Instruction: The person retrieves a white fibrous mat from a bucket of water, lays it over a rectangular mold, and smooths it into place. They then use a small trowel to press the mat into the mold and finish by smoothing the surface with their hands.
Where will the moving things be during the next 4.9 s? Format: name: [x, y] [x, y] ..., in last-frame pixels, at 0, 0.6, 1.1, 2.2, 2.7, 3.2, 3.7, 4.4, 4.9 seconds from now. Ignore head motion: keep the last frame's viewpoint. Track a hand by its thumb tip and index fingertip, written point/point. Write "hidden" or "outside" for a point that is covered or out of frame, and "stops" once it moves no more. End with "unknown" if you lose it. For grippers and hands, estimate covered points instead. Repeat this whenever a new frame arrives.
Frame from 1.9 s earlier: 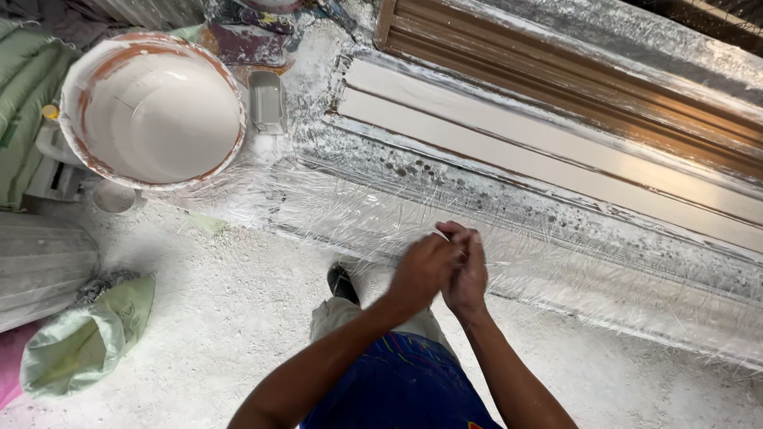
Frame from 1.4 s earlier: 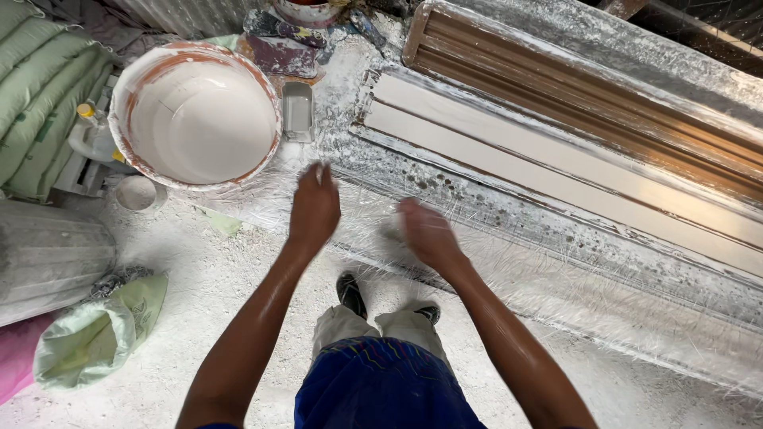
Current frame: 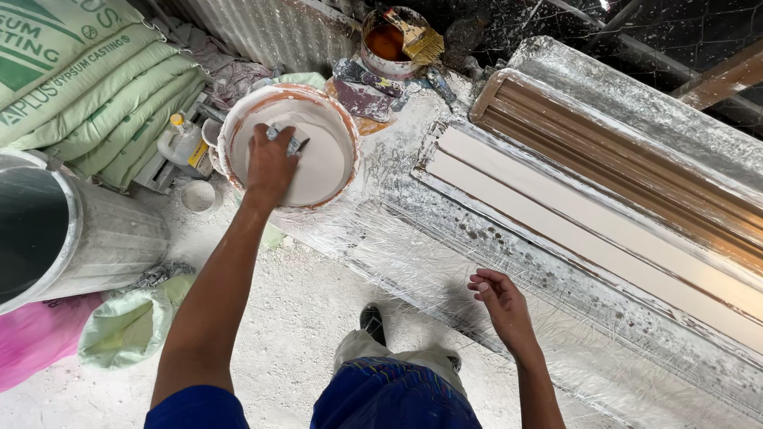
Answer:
small plaster-coated scoop: [287, 142] [314, 157] [330, 152] [405, 237] [509, 286] [666, 375] outside outside outside
left hand: [298, 159]/[292, 128] [296, 164]/[298, 147] [304, 159]/[310, 139] [392, 241]/[397, 223] [501, 287]/[508, 270] [666, 377]/[672, 359] outside outside outside
right hand: [482, 285]/[477, 273] [502, 298]/[497, 286] [542, 327]/[534, 314] outside/[576, 426] outside outside outside outside outside

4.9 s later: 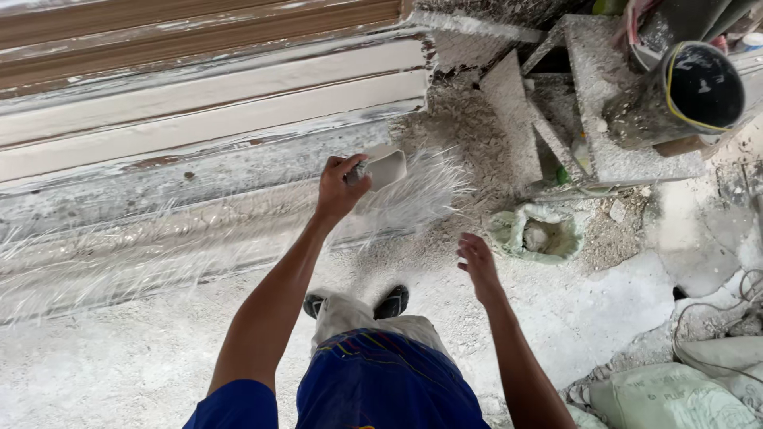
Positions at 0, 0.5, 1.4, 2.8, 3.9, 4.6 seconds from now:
small plaster-coated scoop: [379, 168] [375, 183] [140, 230] outside outside outside
left hand: [367, 178]/[364, 156] [365, 195]/[356, 175] [145, 239]/[119, 228] outside outside outside
right hand: [462, 246]/[460, 236] [410, 229]/[407, 215] [309, 228]/[304, 218] outside outside outside

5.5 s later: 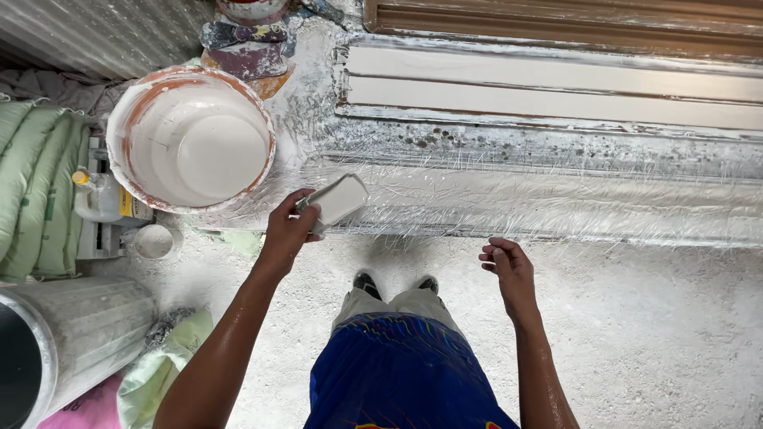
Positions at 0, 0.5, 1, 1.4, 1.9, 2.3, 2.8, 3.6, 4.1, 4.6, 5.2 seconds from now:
small plaster-coated scoop: [335, 200] [336, 202] [448, 199] [553, 187] [715, 212] outside outside outside outside outside outside
left hand: [315, 206]/[315, 191] [327, 213]/[320, 191] [439, 205]/[434, 185] [545, 189]/[538, 170] [709, 213]/[704, 193] outside outside outside outside outside outside
right hand: [497, 251]/[490, 242] [509, 259]/[502, 251] [581, 283]/[573, 273] [697, 318]/[687, 307] outside outside outside outside outside outside outside

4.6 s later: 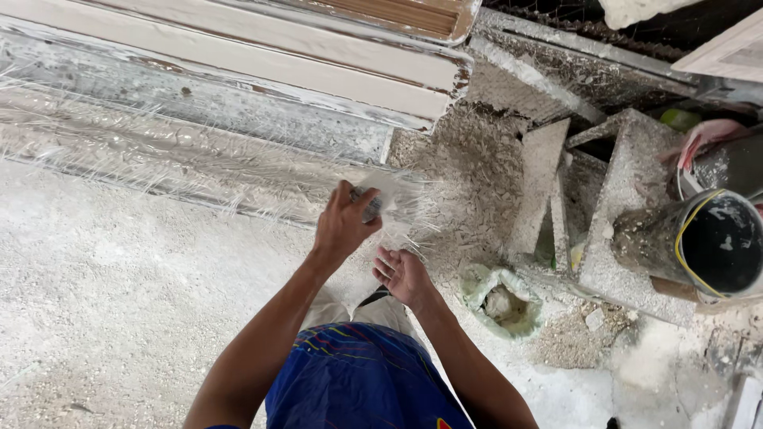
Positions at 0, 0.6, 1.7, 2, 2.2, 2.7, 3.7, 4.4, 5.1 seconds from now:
small plaster-coated scoop: [379, 194] [203, 136] outside outside outside outside hidden hidden outside
left hand: [377, 221]/[374, 192] [250, 163]/[231, 134] outside outside outside outside outside outside outside
right hand: [395, 254]/[391, 254] [399, 213]/[396, 208] [73, 93]/[71, 85] outside outside outside outside outside outside

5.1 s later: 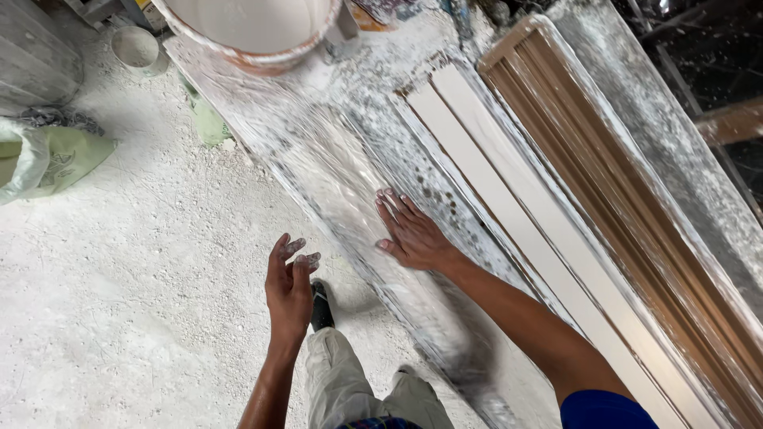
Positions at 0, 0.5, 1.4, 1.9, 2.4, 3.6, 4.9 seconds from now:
left hand: [300, 262]/[287, 237] outside/[388, 401] outside outside outside outside outside
right hand: [378, 244]/[380, 200] [473, 385]/[468, 338] outside outside outside outside outside

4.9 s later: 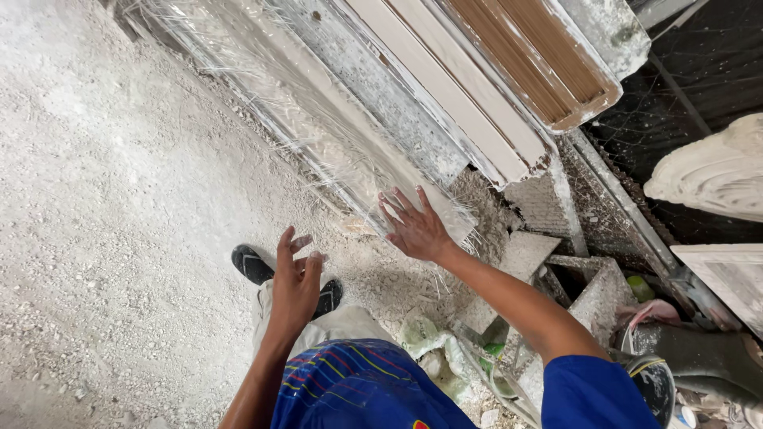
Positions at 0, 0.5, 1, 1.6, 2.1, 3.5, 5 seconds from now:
left hand: [315, 256]/[291, 229] [298, 256]/[271, 231] [279, 257]/[251, 235] [273, 239]/[248, 216] [270, 244]/[245, 223] [207, 194]/[178, 173] [40, 45]/[5, 21]
right hand: [388, 236]/[382, 204] [352, 196]/[359, 161] [299, 147]/[294, 117] [302, 154]/[311, 118] [258, 125]/[261, 83] [235, 93]/[235, 48] outside

